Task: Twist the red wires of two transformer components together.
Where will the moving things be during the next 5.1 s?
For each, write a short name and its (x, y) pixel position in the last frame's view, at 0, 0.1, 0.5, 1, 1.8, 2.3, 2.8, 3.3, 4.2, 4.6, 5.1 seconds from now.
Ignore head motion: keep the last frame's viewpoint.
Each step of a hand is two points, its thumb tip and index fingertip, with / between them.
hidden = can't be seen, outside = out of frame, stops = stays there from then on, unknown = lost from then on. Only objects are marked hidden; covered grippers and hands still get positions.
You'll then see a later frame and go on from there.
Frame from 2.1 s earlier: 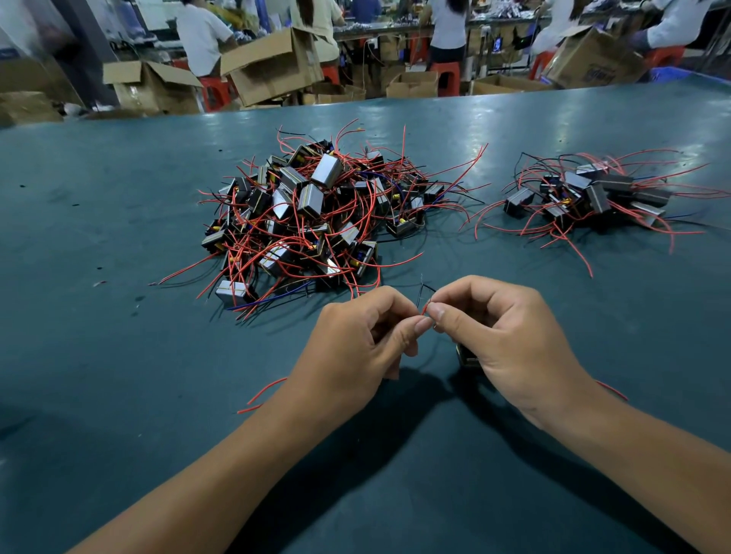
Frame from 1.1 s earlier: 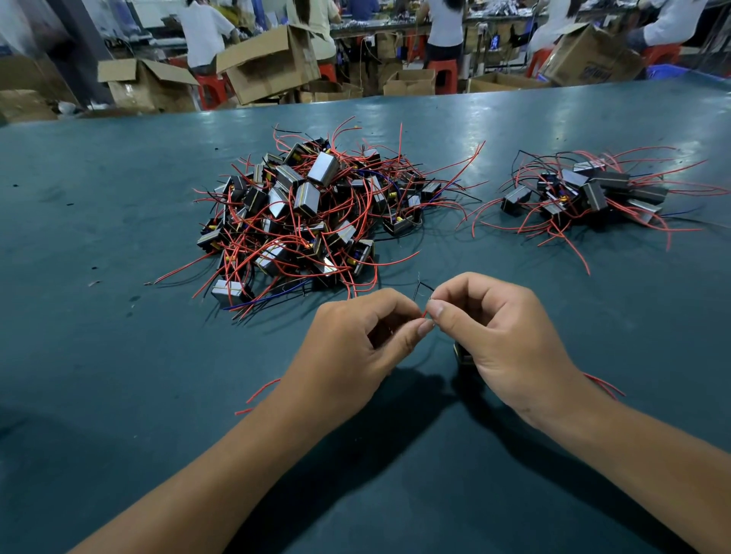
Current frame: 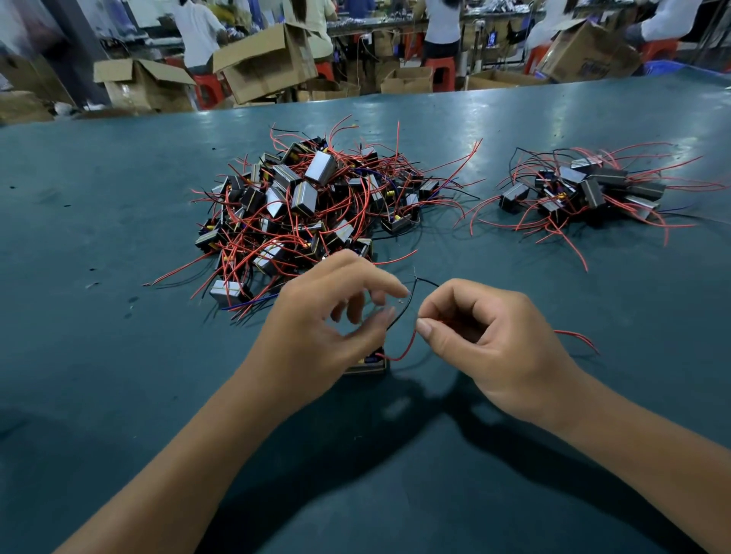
small grey transformer with red and black wires: (365, 361) (365, 361) (365, 361) (360, 345) (368, 361) (375, 365) (371, 360) (367, 356) (358, 333) hidden hidden
left hand: (391, 307)/(404, 298) (396, 315)/(406, 300) (403, 319)/(402, 310) (412, 323)/(404, 341) (401, 318)/(406, 313) (407, 313)/(399, 318) (411, 324)/(404, 347) (405, 333)/(407, 313) (410, 327)/(403, 343) (404, 331)/(405, 350) (407, 318)/(404, 339)

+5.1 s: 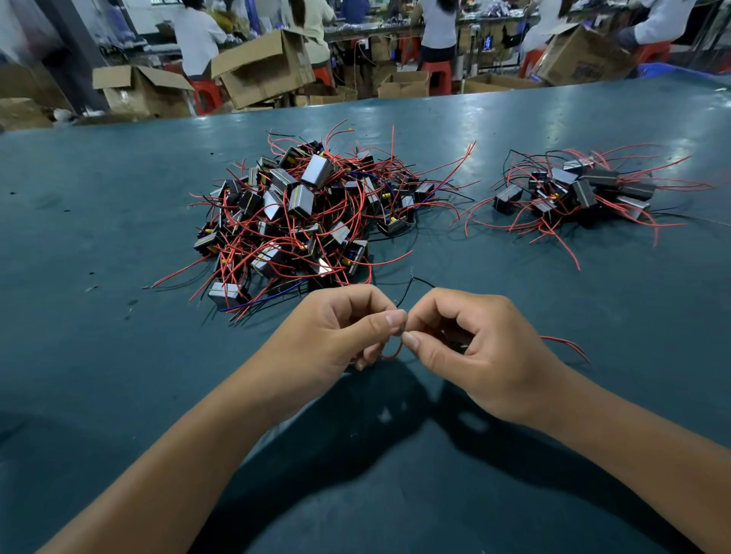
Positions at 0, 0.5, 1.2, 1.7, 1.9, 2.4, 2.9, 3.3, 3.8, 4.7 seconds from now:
small grey transformer with red and black wires: hidden hidden (372, 353) (360, 350) (359, 355) (347, 343) (392, 321) (400, 310) (445, 286) (556, 161)
small grey transformer with red and black wires: (456, 337) (451, 352) (461, 354) (461, 354) (461, 354) (447, 330) (427, 317) (418, 309) (461, 285) (572, 163)
left hand: (399, 316)/(397, 336) (405, 316)/(405, 329) (399, 308)/(401, 299) (370, 300)/(385, 306) (342, 332)/(377, 314) (362, 350)/(363, 326) (398, 322)/(393, 313) (419, 343)/(380, 322) (385, 291)/(395, 325) (375, 285)/(386, 320)
right hand: (406, 337)/(412, 344) (415, 307)/(418, 317) (438, 283)/(445, 287) (442, 289)/(439, 292) (465, 351)/(442, 313) (433, 339)/(443, 330) (419, 308)/(427, 303) (409, 349)/(404, 315) (447, 314)/(450, 271) (426, 195)/(424, 199)

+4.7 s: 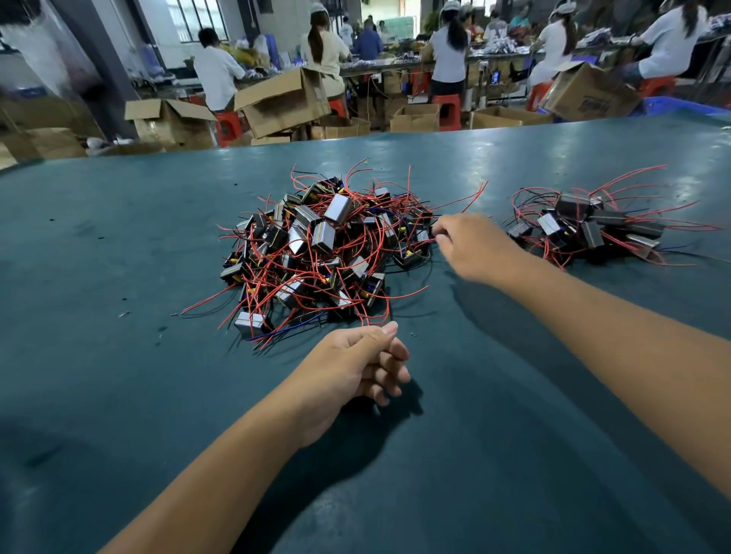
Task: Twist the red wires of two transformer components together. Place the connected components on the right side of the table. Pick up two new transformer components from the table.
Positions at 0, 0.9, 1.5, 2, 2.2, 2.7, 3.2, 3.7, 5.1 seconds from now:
grey transformer with yellow and blue parts: (409, 258) (391, 266) (387, 301) (423, 332) (413, 331) (418, 346) (407, 379) (404, 396) (404, 396)
grey transformer with red, black and blue wires: (372, 287) hidden hidden hidden hidden hidden hidden hidden (405, 280)
left hand: (395, 322)/(405, 356) (380, 326)/(386, 347) (367, 322)/(370, 339) (417, 347)/(403, 329) (404, 332)/(398, 333) (407, 364)/(403, 339) (400, 394)/(394, 368) (343, 319)/(353, 287) (412, 307)/(382, 301)
right hand: (441, 233)/(439, 235) (372, 271)/(389, 266) (390, 285)/(399, 289) (437, 315)/(429, 323) (430, 329)/(421, 317) (435, 357)/(430, 334) (422, 396)/(421, 368) (439, 372)/(439, 357) (452, 301)/(429, 311)

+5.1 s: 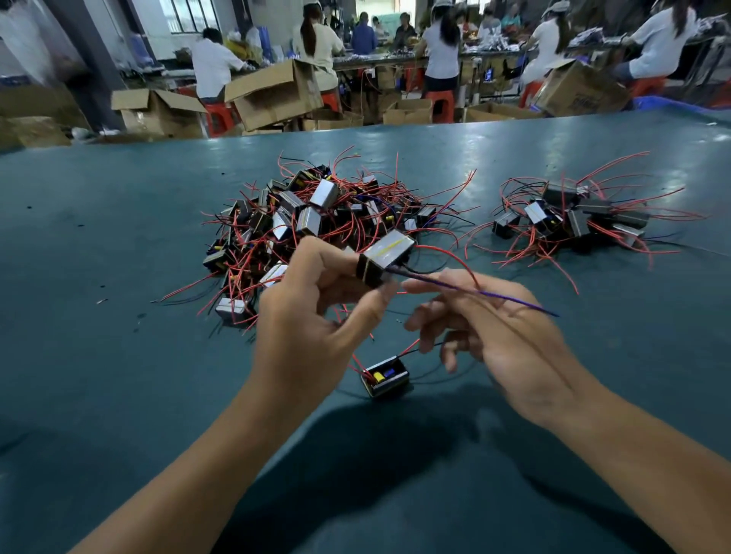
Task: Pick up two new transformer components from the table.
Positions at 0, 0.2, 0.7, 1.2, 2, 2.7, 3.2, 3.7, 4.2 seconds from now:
grey transformer with yellow and blue parts: (385, 377) (385, 377) (385, 377) (385, 377) (385, 377) (379, 360) (391, 389) (379, 369) (385, 373)
grey transformer with red, black and blue wires: (385, 256) (400, 282) (400, 282) (391, 311) (404, 315) (495, 276) (498, 320) hidden hidden
left hand: (392, 285)/(361, 277) (420, 313)/(398, 282) (410, 305)/(412, 283) (397, 317)/(410, 313) (418, 317)/(403, 306) (408, 359)/(402, 332) (402, 357)/(410, 354) (388, 348)/(392, 345) (390, 347)/(400, 346)
right hand: (433, 279)/(411, 291) (460, 266)/(427, 278) (459, 273)/(424, 300) (461, 272)/(441, 262) (431, 333)/(419, 339) (494, 277)/(503, 285) (493, 310)/(503, 289) (439, 340)/(432, 340) (455, 341)/(466, 346)

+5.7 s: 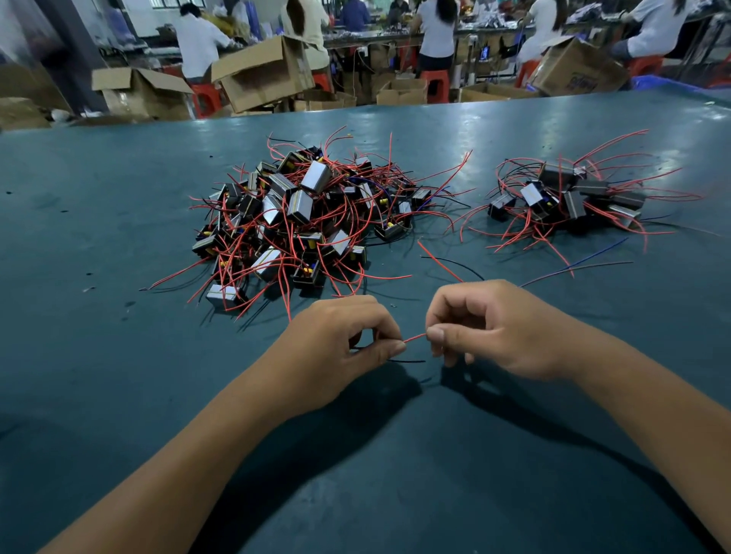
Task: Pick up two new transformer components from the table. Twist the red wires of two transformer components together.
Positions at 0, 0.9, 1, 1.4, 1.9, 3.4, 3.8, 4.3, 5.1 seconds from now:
grey transformer with yellow and blue parts: (359, 340) (359, 339) (356, 336) (345, 325) hidden (315, 350) (313, 356) (340, 383) (350, 393)
grey transformer with red, black and blue wires: hidden hidden (493, 291) (489, 292) (480, 315) (456, 324) stops
left hand: (400, 343)/(390, 347) (394, 341)/(388, 348) (389, 335)/(385, 344) (377, 317)/(375, 322) (364, 305)/(369, 301) (281, 245)/(290, 232) (337, 335)/(345, 331) (351, 344)/(342, 348) (348, 344)/(335, 356)
right hand: (431, 330)/(439, 337) (432, 334)/(440, 335) (451, 305)/(458, 305) (476, 308)/(482, 291) (459, 331)/(471, 292) (411, 316)/(412, 294) (410, 324)/(411, 302) (379, 362)/(374, 332) (385, 370)/(398, 365)

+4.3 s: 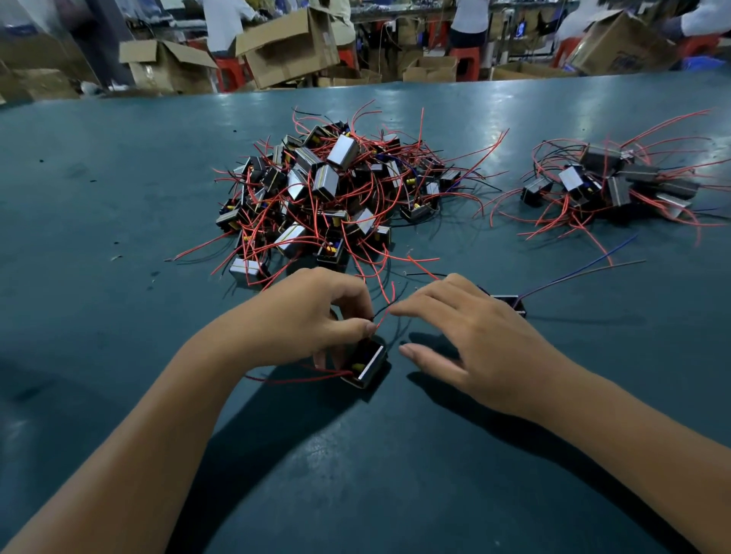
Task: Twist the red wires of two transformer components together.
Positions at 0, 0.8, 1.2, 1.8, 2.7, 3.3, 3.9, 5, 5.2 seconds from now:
grey transformer with yellow and blue parts: (363, 363) (372, 374) (370, 369) hidden hidden (335, 338) hidden hidden hidden
grey transformer with red, black and blue wires: (507, 307) (507, 307) (507, 307) (501, 307) (491, 307) (480, 293) (478, 313) stops
left hand: (374, 325)/(365, 328) (372, 325)/(358, 336) (386, 321)/(373, 329) (433, 334)/(425, 331) (400, 318)/(389, 330) (389, 291)/(387, 286) (405, 300)/(405, 300) (411, 304)/(410, 306) (408, 306)/(408, 309)
right hand: (403, 345)/(399, 314) (410, 354)/(423, 350) (410, 350)/(416, 354) (440, 326)/(435, 321) (463, 280)/(467, 288) (435, 287)/(433, 281) (432, 310)/(433, 305) (424, 311)/(427, 315) (425, 313)/(431, 319)

